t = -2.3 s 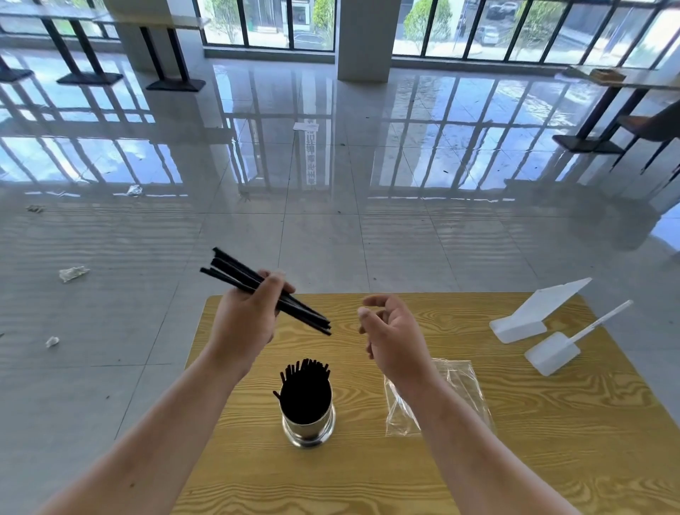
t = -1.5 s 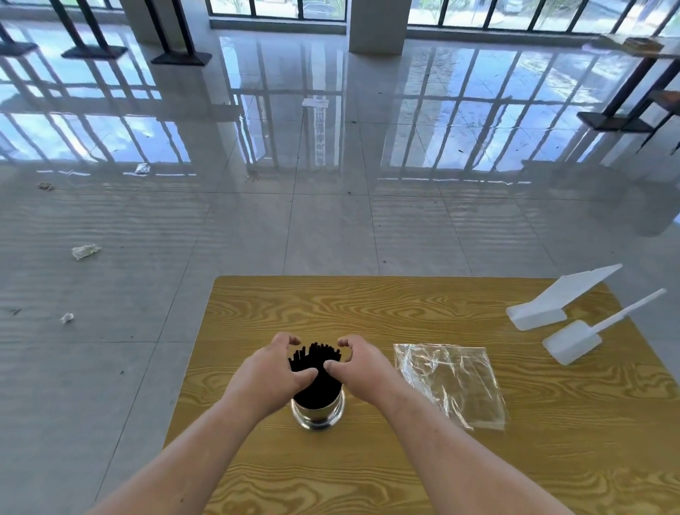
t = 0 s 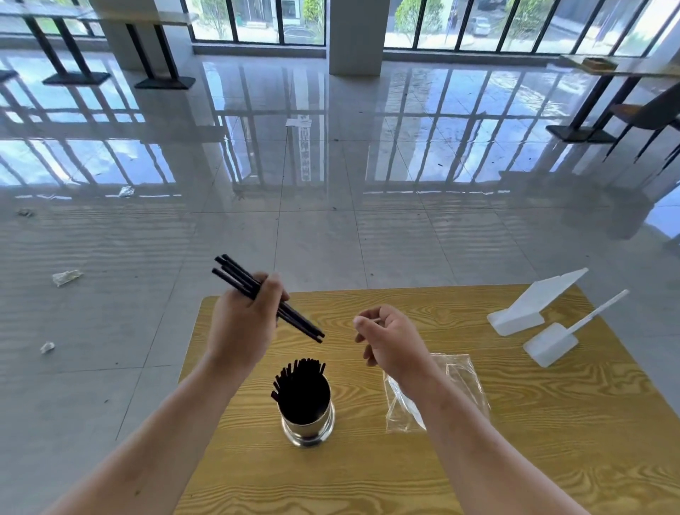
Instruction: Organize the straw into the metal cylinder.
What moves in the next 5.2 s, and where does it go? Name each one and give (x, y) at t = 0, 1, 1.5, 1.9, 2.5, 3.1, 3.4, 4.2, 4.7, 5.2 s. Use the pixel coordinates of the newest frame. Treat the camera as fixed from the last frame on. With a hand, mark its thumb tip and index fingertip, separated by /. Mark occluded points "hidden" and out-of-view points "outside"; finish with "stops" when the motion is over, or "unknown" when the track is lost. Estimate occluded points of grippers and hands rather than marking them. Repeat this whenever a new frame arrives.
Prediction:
bunch of black straws: hidden hidden (331, 344) (335, 296) (272, 305) hidden hidden hidden hidden hidden
bunch of black straws: hidden hidden hidden hidden hidden hidden hidden (339, 331) (324, 299) (281, 314)
left hand: (272, 277)/(284, 300) (295, 376)/(288, 373) (311, 353)/(310, 377) (314, 317)/(339, 351) (278, 285)/(290, 307) (305, 382)/(296, 378) (295, 376)/(289, 378) (311, 343)/(312, 378) (288, 302)/(319, 324) (270, 286)/(281, 305)
right hand: (357, 320)/(357, 324) (311, 361)/(310, 363) (334, 314)/(335, 318) (345, 276)/(349, 282) (351, 323)/(350, 326) (316, 369)/(323, 350) (319, 367)/(319, 369) (347, 305)/(352, 310) (340, 281)/(342, 284) (343, 332)/(346, 328)

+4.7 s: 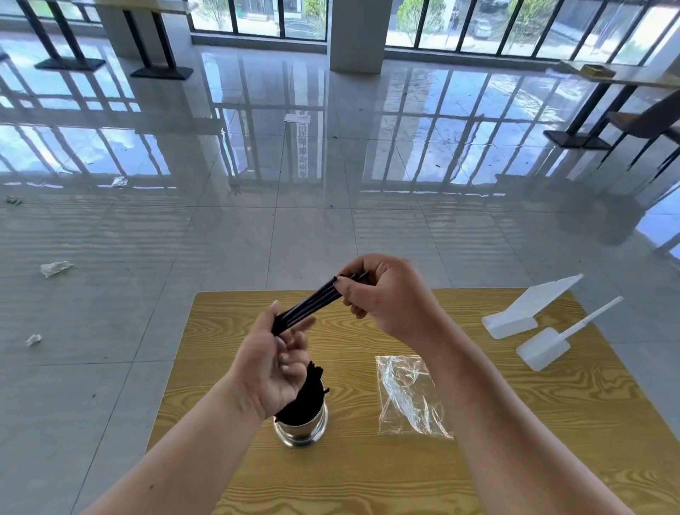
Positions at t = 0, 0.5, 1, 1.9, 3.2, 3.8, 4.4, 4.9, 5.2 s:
bunch of black straws: (320, 299) (276, 314) hidden hidden hidden hidden hidden hidden hidden
left hand: (283, 302)/(314, 325) (265, 286)/(276, 305) (309, 390)/(291, 363) (302, 378)/(290, 344) (299, 356)/(287, 361) (265, 313)/(266, 318) (292, 450)/(290, 395) (286, 407)/(287, 408) (281, 373)/(280, 378)
right hand: (338, 282)/(339, 285) (339, 333)/(342, 329) (319, 370)/(321, 365) (304, 372)/(304, 355) (319, 365)/(318, 361) (313, 299)/(302, 318) (292, 377)/(299, 378) (308, 372)/(310, 374) (318, 361)/(317, 369)

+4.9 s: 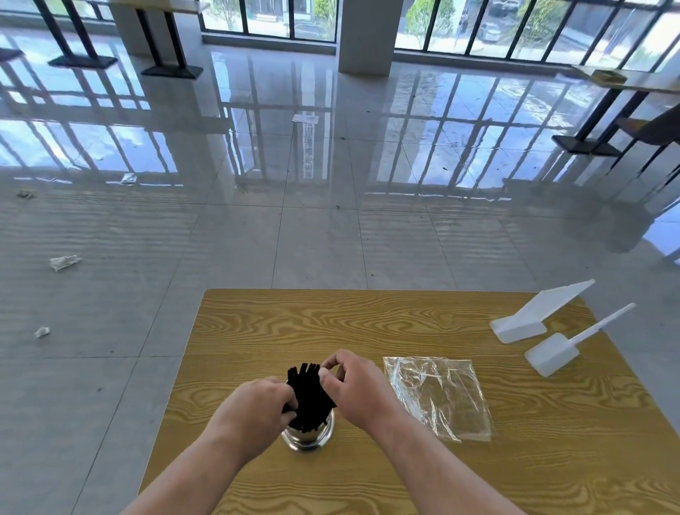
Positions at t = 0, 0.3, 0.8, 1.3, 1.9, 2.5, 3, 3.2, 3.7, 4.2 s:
bunch of black straws: hidden hidden (293, 299) (342, 328) hidden hidden hidden hidden hidden hidden
bunch of black straws: hidden hidden hidden hidden hidden (296, 378) (296, 310) (315, 322) (339, 349) hidden
left hand: (297, 405)/(298, 406) (293, 370)/(293, 375) (269, 292)/(269, 290) (290, 352)/(290, 356) (308, 442)/(306, 406) (292, 372)/(294, 373) (265, 308)/(266, 304) (274, 331)/(273, 326) (289, 370)/(287, 369) (308, 379)/(290, 355)
right hand: (320, 370)/(321, 373) (330, 359)/(329, 367) (353, 348)/(343, 348) (346, 302)/(331, 329) (313, 372)/(319, 373) (343, 349)/(342, 362) (357, 356)/(344, 354) (324, 339)/(320, 349) (338, 317)/(340, 345) (325, 377)/(329, 364)

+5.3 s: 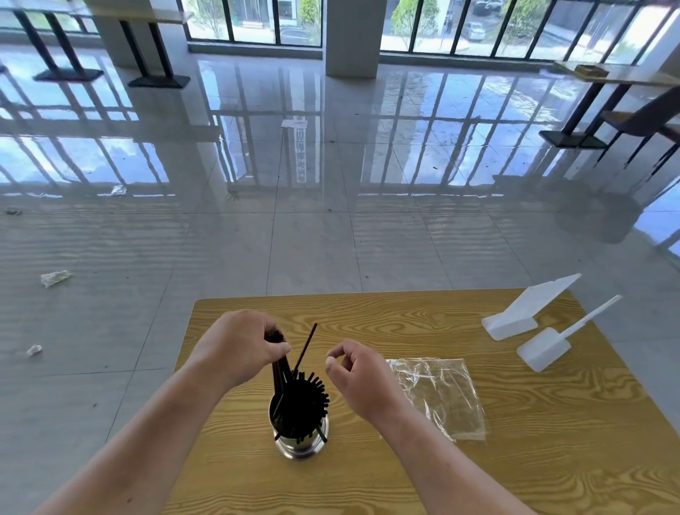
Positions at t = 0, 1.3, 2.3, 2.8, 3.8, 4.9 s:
bunch of black straws: (280, 368) (269, 375) (284, 300) (294, 320) hidden hidden
single black straw: (302, 356) (284, 401) (294, 378) (216, 414) (196, 398) (198, 416)
left hand: (288, 345)/(279, 350) (268, 344)/(263, 344) (231, 287)/(229, 293) (243, 320)/(241, 326) (209, 412)/(217, 406) (211, 410)/(214, 405)
right hand: (328, 358)/(327, 364) (291, 395)/(289, 394) (306, 375)/(305, 367) (289, 359)/(298, 342) (299, 375)/(306, 361) (341, 397)/(340, 392)

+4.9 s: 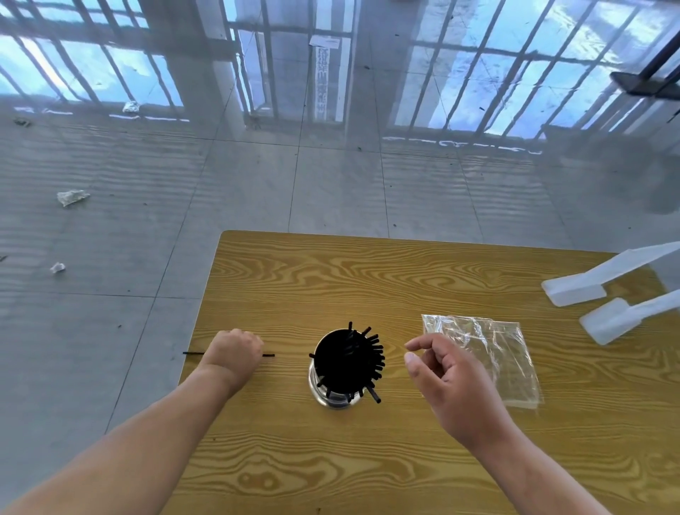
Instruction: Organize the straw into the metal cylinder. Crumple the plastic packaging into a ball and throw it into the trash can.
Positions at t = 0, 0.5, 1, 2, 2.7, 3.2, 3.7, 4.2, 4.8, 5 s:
clear plastic packaging: (482, 359) (482, 359) (482, 359) (482, 359) (482, 359) (482, 359) (493, 363) (511, 351) (507, 324) (544, 344)
single black straw: (228, 354) (333, 282) hidden hidden hidden hidden hidden hidden hidden hidden
left hand: (242, 350)/(246, 344) (331, 276)/(330, 260) (366, 350)/(354, 318) (492, 359)/(471, 304) (481, 375)/(455, 333) (478, 377)/(466, 353) (490, 368)/(468, 360) (512, 339)/(506, 349) (529, 303)/(509, 302) (509, 305)/(497, 297)
right hand: (407, 358)/(407, 352) (427, 347)/(424, 347) (443, 352)/(438, 349) (523, 361)/(517, 349) (541, 375)/(537, 359) (514, 385)/(512, 361) (506, 406)/(508, 370) (501, 391)/(520, 338) (560, 356)/(542, 365) (584, 364)/(568, 347)

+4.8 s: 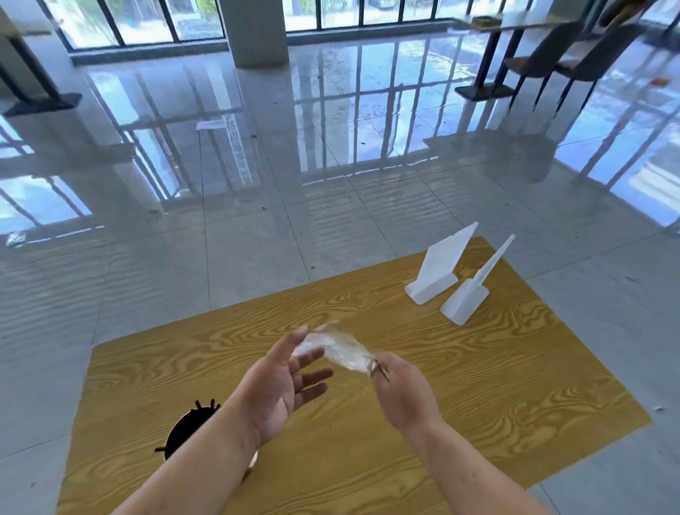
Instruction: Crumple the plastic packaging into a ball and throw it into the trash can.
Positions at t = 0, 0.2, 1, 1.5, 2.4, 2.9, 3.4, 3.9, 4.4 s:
clear plastic packaging: (338, 348) (363, 356) (342, 389) (406, 426) (562, 452) (611, 437) (582, 476) (562, 514) outside
left hand: (310, 335)/(315, 334) (297, 342)/(297, 336) (283, 397)/(301, 386) (332, 389)/(345, 416) (528, 423)/(546, 427) (621, 462)/(614, 455) (564, 497)/(570, 496) outside (518, 501)/(512, 441)
right hand: (377, 362)/(369, 375) (388, 364)/(373, 354) (386, 415)/(365, 393) (460, 462)/(446, 464) (597, 485)/(604, 482) (629, 455)/(584, 438) (566, 468)/(567, 479) outside outside

